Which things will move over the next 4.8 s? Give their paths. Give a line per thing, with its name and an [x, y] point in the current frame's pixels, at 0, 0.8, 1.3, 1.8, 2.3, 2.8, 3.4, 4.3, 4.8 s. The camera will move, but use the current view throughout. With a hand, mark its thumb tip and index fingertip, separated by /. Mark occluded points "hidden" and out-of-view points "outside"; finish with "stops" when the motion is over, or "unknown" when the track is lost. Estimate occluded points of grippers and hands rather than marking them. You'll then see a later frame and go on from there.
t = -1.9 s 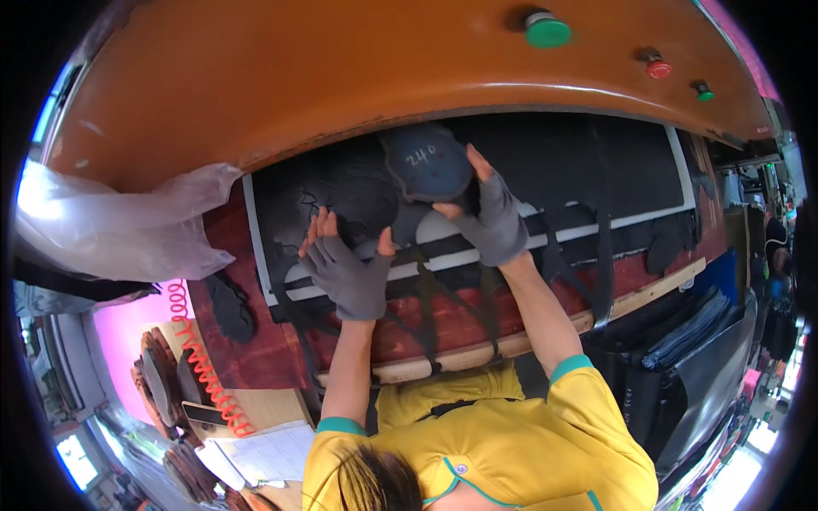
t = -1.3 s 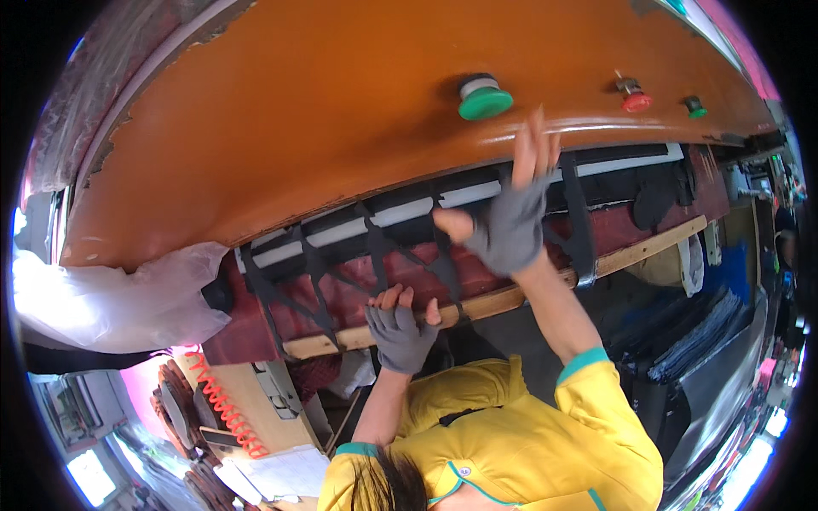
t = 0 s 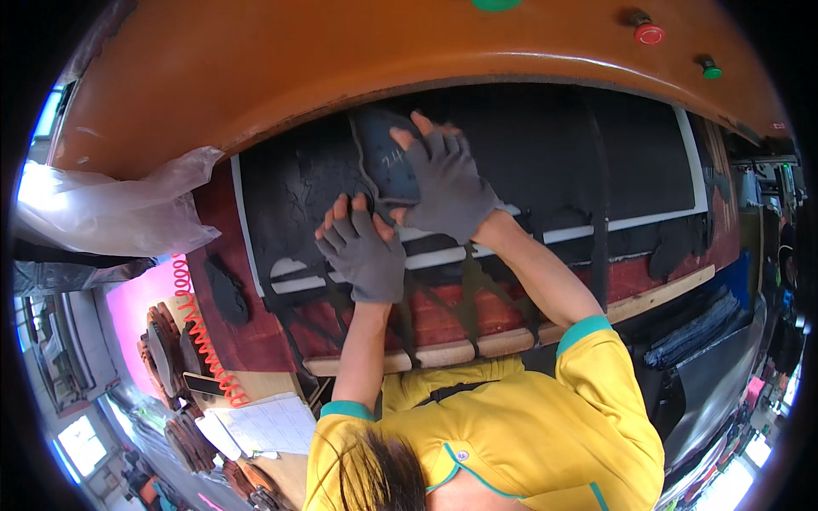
blue sole-shaped cutting die marked 240: [387, 156] [491, 186] [470, 102] [470, 102] [470, 102] [470, 102] [481, 174] [534, 137] hidden
red sliding press table with wooden edge: [447, 313] [447, 313] [447, 313] [477, 195] [466, 195] [476, 238] [496, 332] [496, 332] [478, 218]
left hand: [375, 218]/[359, 199] [389, 259]/[374, 239] [381, 169]/[356, 153] [505, 82]/[473, 23] [441, 234]/[427, 226] [450, 270]/[441, 263] [431, 237]/[407, 210] [414, 195]/[391, 171] [489, 48]/outside
right hand: [405, 204]/[408, 133] [497, 241]/[522, 183] [475, 155]/[514, 103] [465, 239]/[483, 236] [465, 238]/[477, 230] [474, 274]/[487, 269] [478, 235]/[489, 150] [535, 191]/[570, 141] [495, 232]/[513, 209]

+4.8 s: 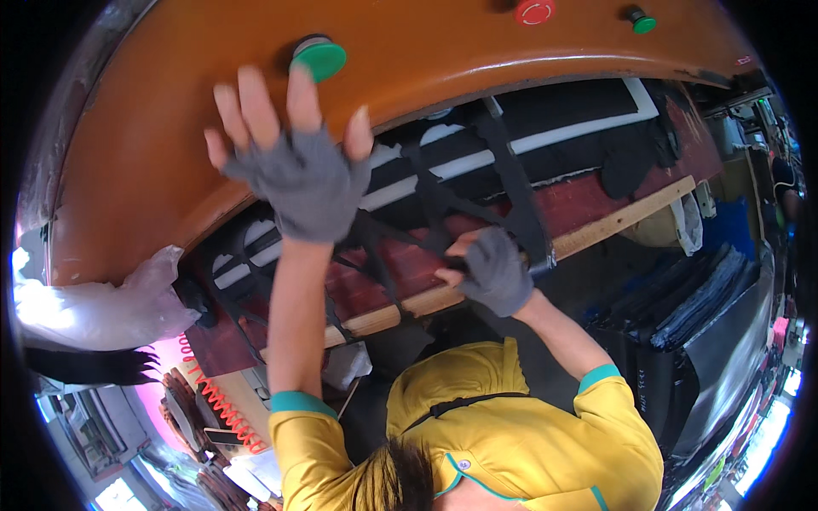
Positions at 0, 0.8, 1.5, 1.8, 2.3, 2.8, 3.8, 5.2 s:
blue sole-shaped cutting die marked 240: hidden hidden [439, 133] [468, 187] [502, 259] [438, 214] [393, 205] [387, 224]
red sliding press table with wooden edge: [415, 262] [392, 229] [380, 303] [414, 393] stops
left hand: [358, 103]/[301, 65] [389, 270]/[367, 255] [428, 325]/[401, 310] [450, 291]/[410, 258] [445, 359]/[448, 326] [460, 383]/[475, 370] [456, 413]/[455, 404] [334, 414]/[324, 404]
right hand: [443, 267]/[453, 242] [425, 241]/[442, 236] [470, 306]/[480, 303] [493, 242]/[495, 177] [535, 308]/[504, 211] [468, 258]/[443, 176] [425, 241]/[392, 177] [237, 284]/[251, 272]

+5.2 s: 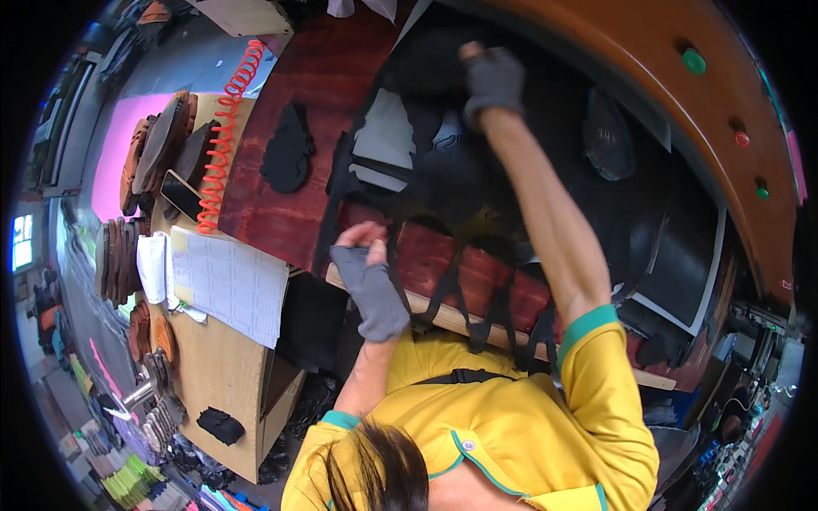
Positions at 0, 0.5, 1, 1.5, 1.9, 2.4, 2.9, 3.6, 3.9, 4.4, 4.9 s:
blue sole-shaped cutting die marked 240: [608, 135] [608, 135] [608, 135] [608, 135] [608, 135] [608, 135] [608, 135] [608, 135] [608, 135] [608, 135] [598, 114]
stack of black cut sole pieces: [428, 70] [450, 147] [516, 183] [527, 129] [559, 230] [607, 237] [589, 272] [588, 226] [608, 228] [585, 201] [286, 148]
left hand: [386, 237]/[381, 220] [418, 243]/[421, 227] [487, 273]/[491, 255] [507, 302]/[515, 275] [533, 290]/[537, 276] [564, 331]/[573, 319] [578, 327]/[585, 314] [594, 229]/[590, 221] [606, 244]/[621, 217] [572, 220]/[558, 195] [271, 159]/[253, 163]
right hand: [451, 50]/[460, 59] [444, 206]/[446, 176] [518, 238]/[515, 204] [546, 121]/[552, 112] [562, 261]/[567, 231] [633, 249]/[644, 234] [596, 300]/[609, 269] [601, 281]/[628, 250] [660, 216]/[652, 198] [668, 195]/[642, 179] [565, 129]/[622, 111]

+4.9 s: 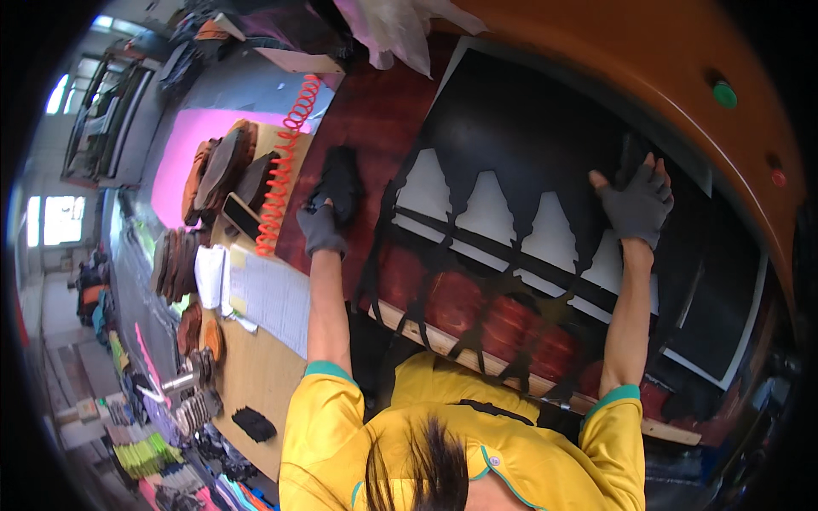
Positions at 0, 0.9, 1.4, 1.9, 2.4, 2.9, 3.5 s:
blue sole-shaped cutting die marked 240: [633, 160] [563, 178] [469, 143] [476, 147] [486, 136] [486, 136] hidden
red sliding press table with wooden edge: [492, 317] [492, 317] [492, 317] [492, 317] [492, 317] [498, 277] [564, 244]
large black sheet with cutouts: [550, 153] [566, 159] [582, 164] [574, 180] [598, 163] stops
left hand: [326, 195]/[309, 196] [431, 195]/[433, 169] [430, 198]/[432, 176] [443, 187]/[435, 165] [480, 211]/[437, 150] [511, 148]/[471, 94] [660, 250]/[700, 236]
right hand: [602, 176]/[658, 154] [588, 206]/[571, 152] [497, 168]/[461, 138] [462, 175]/[494, 114] [496, 180]/[545, 127] [524, 310]/[535, 308] [528, 257]/[539, 263]

